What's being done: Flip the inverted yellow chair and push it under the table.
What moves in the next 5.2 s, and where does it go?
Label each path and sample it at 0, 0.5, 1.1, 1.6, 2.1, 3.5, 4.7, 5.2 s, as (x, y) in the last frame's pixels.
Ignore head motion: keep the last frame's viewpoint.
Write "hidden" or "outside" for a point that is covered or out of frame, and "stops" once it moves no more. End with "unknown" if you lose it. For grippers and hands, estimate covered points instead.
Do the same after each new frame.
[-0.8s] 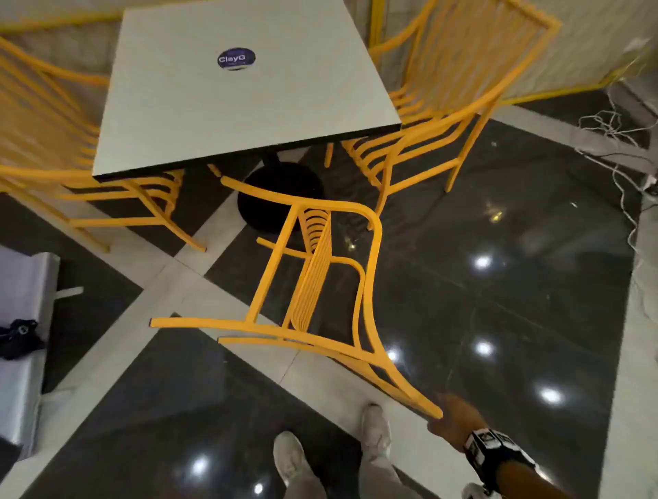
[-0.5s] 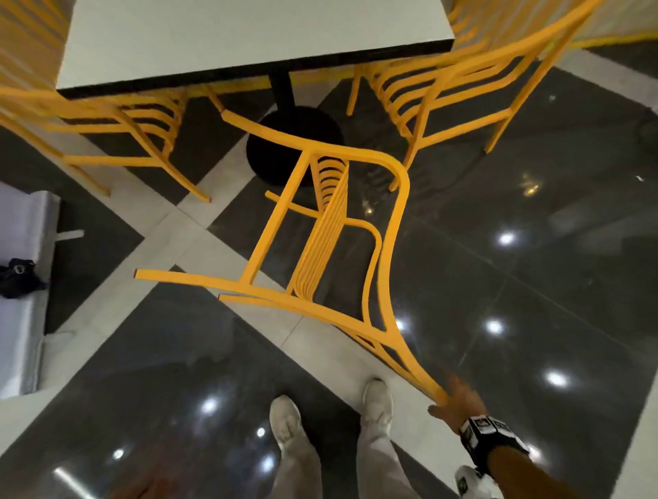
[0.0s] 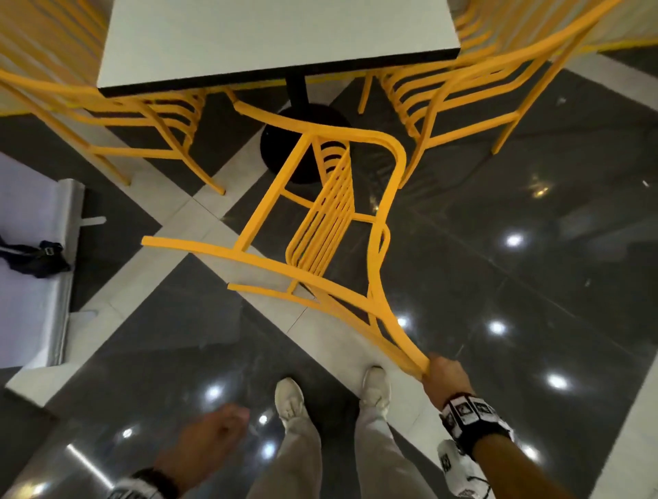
yellow slatted armchair: (303, 236) (262, 227) (275, 234) (271, 277) (268, 278) hidden hidden hidden

